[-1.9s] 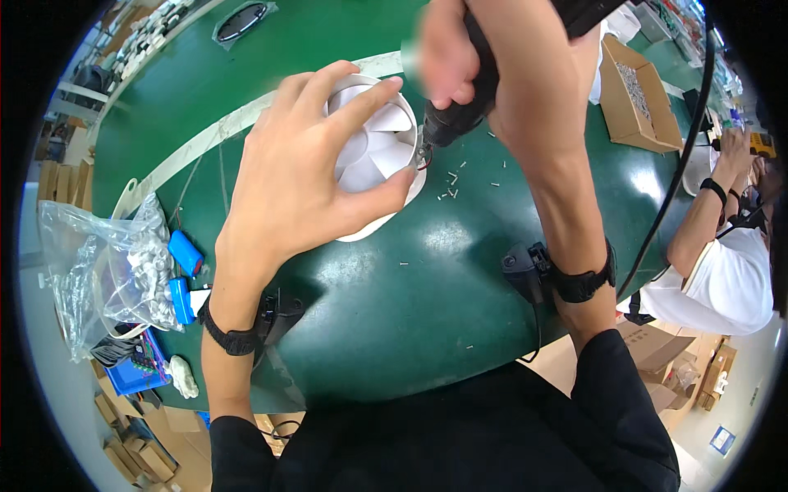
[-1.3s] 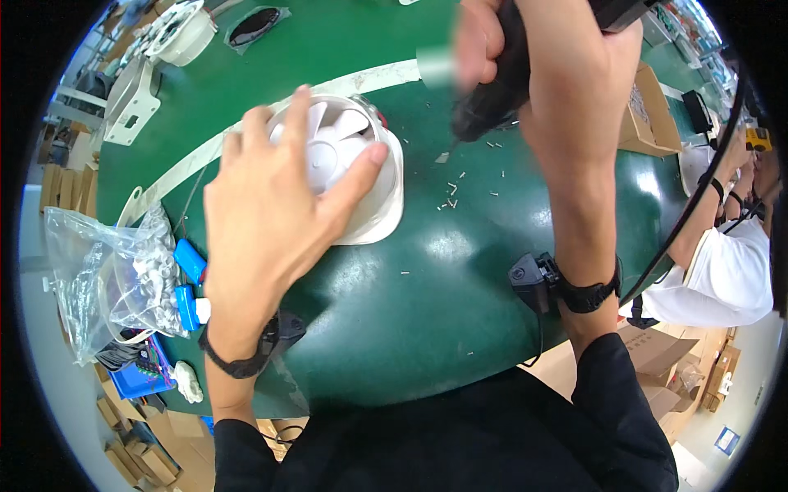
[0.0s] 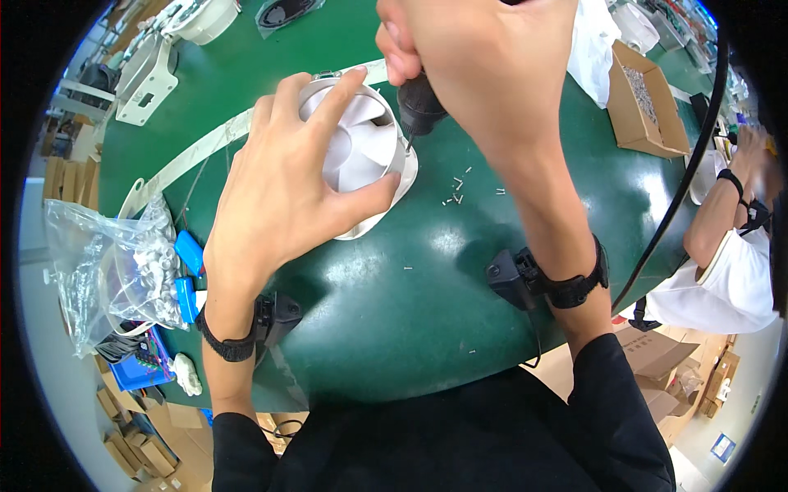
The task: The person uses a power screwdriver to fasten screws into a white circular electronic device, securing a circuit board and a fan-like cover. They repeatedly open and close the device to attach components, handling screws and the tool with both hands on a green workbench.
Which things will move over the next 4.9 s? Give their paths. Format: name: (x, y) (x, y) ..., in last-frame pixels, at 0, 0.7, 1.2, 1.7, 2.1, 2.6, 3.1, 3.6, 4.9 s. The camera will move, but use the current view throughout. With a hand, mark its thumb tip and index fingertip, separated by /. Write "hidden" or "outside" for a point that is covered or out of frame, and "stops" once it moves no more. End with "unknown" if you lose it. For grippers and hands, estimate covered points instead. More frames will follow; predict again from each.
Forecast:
black corded power screwdriver: (449, 55) (477, 41) (441, 54) (447, 51) (497, 27) (448, 51) (428, 58) (374, 35) outside
white round fan unit: (351, 148) (333, 151) (338, 141) (337, 140) (330, 136) (322, 135) (320, 134) (316, 130) outside
left hand: (369, 178)/(353, 89) (335, 198)/(330, 77) (348, 178)/(337, 72) (352, 176)/(332, 79) (330, 175)/(296, 78) (333, 171)/(304, 64) (331, 170)/(304, 64) (338, 172)/(305, 70) (303, 94)/(306, 88)

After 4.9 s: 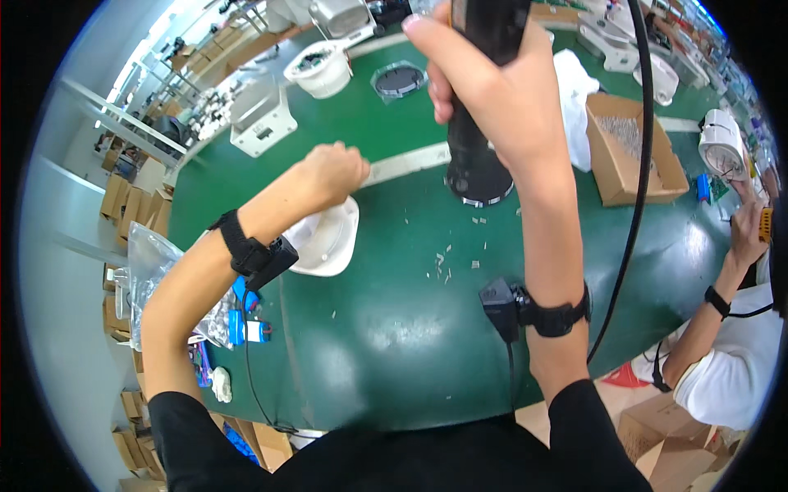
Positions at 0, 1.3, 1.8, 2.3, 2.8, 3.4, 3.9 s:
black corded power screwdriver: (483, 68) (519, 73) (519, 48) (467, 105) (396, 159) (400, 151) (389, 160)
white round fan unit: (320, 70) (326, 59) (319, 49) (226, 315) (342, 251) (361, 242) (362, 243)
green circuit board with display: (310, 61) (324, 49) (297, 90) (216, 322) (337, 257) (354, 248) (355, 248)
left hand: (335, 187)/(337, 182) (350, 77)/(344, 63) (291, 51)/(287, 55) (313, 283)/(309, 268) (387, 286)/(369, 207) (388, 278)/(364, 204) (390, 276)/(364, 203)
right hand: (412, 31)/(432, 45) (457, 76)/(477, 71) (448, 49)/(473, 54) (392, 20)/(409, 45) outside/(334, 71) (390, 33)/(344, 82) (375, 54)/(334, 89)

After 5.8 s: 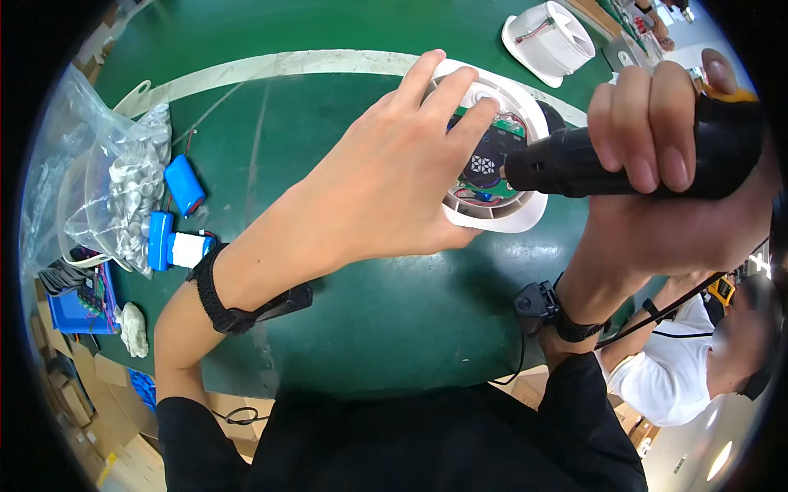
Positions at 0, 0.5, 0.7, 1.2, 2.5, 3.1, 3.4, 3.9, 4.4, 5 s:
black corded power screwdriver: (646, 154) (614, 164) (621, 168) (729, 187) (618, 170) (618, 170) (581, 160) (695, 183) (669, 110) (637, 110)
white round fan unit: (483, 150) (484, 148) (486, 146) (485, 150) (476, 146) (476, 146) (491, 99) (394, 103) (432, 123) (433, 121)
green circuit board with display: (486, 157) (487, 156) (490, 154) (487, 156) (502, 78) (482, 96) (489, 81) hidden hidden hidden
blue battery pack: hidden hidden hidden hidden (520, 172) (257, 234) (257, 234) (257, 234) hidden hidden
left hand: (461, 200)/(483, 106) (464, 196)/(484, 107) (470, 198)/(485, 105) (459, 214)/(488, 107) (471, 136)/(439, 133) (318, 114)/(306, 74) (489, 146)/(524, 113) (294, 90)/(324, 34) (445, 154)/(510, 92) (423, 151)/(503, 88)

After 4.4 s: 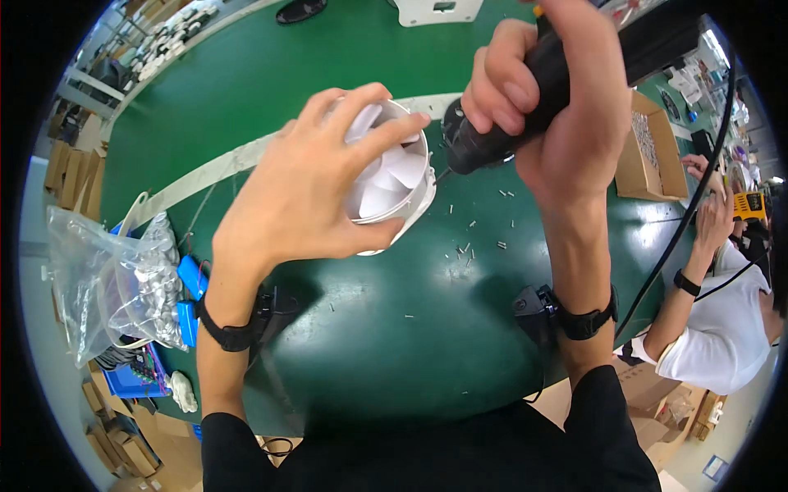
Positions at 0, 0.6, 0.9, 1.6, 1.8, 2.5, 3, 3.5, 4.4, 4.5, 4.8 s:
black corded power screwdriver: (560, 76) (522, 99) (515, 100) (521, 99) (517, 98) (528, 67) (545, 69) (482, 97) (485, 61) (476, 56) (570, 62)
white round fan unit: (376, 175) (377, 172) (377, 172) (380, 170) (378, 171) (375, 173) (347, 170) (355, 173) (367, 177) (390, 185) (400, 193)
left hand: (385, 207)/(423, 124) (364, 211)/(419, 120) (365, 210)/(419, 119) (365, 208)/(423, 119) (365, 210)/(421, 121) (382, 211)/(400, 112) (357, 204)/(350, 89) (359, 202)/(377, 106) (374, 200)/(347, 106) (372, 219)/(345, 115) (383, 244)/(419, 122)
right hand: outside outside/(514, 19) outside/(515, 25) outside outside/(502, 6) outside outside/(517, 51) outside/(488, 27) outside outside unknown

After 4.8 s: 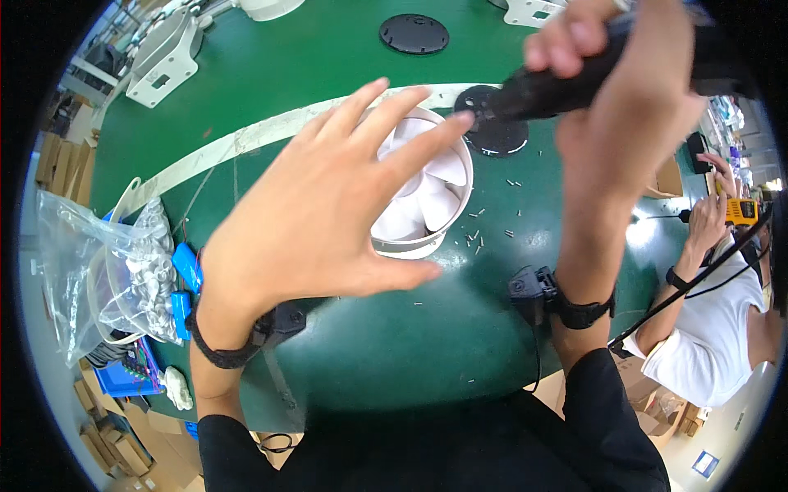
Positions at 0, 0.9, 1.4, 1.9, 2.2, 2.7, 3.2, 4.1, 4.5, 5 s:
black corded power screwdriver: (609, 71) (519, 87) (502, 86) (485, 81) (515, 67) (515, 79) (484, 103) (481, 105) (476, 107) (528, 69)
white round fan unit: (410, 182) (372, 165) (370, 163) (365, 165) (367, 162) (348, 156) stops
left hand: (395, 233)/(439, 111) (367, 199)/(393, 106) (368, 196)/(393, 103) (368, 197)/(387, 117) (376, 198)/(394, 98) (341, 214)/(335, 93) (341, 203)/(339, 113) (345, 196)/(338, 128) (340, 199)/(336, 143) (351, 202)/(331, 84)

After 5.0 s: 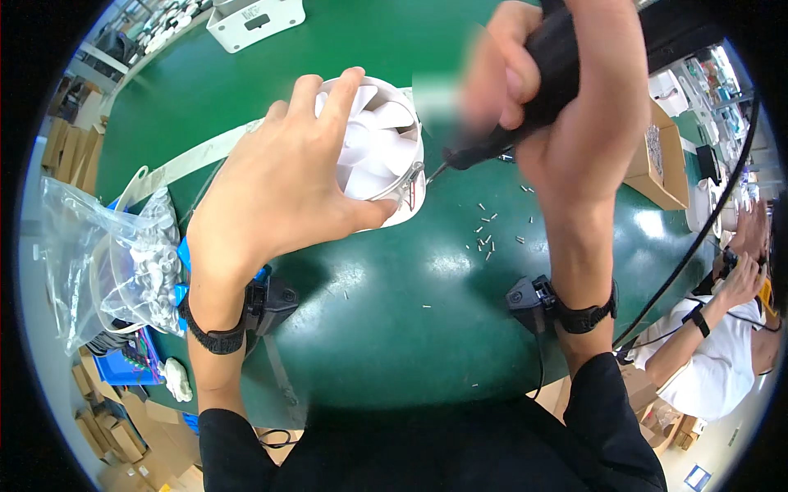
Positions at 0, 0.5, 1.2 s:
black corded power screwdriver: (560, 80) (638, 41) (753, 139)
white round fan unit: (367, 150) (371, 154) (397, 20)
left hand: (366, 200)/(351, 80) (357, 206)/(360, 72) (373, 50)/(345, 18)
right hand: outside/(533, 17) outside unknown

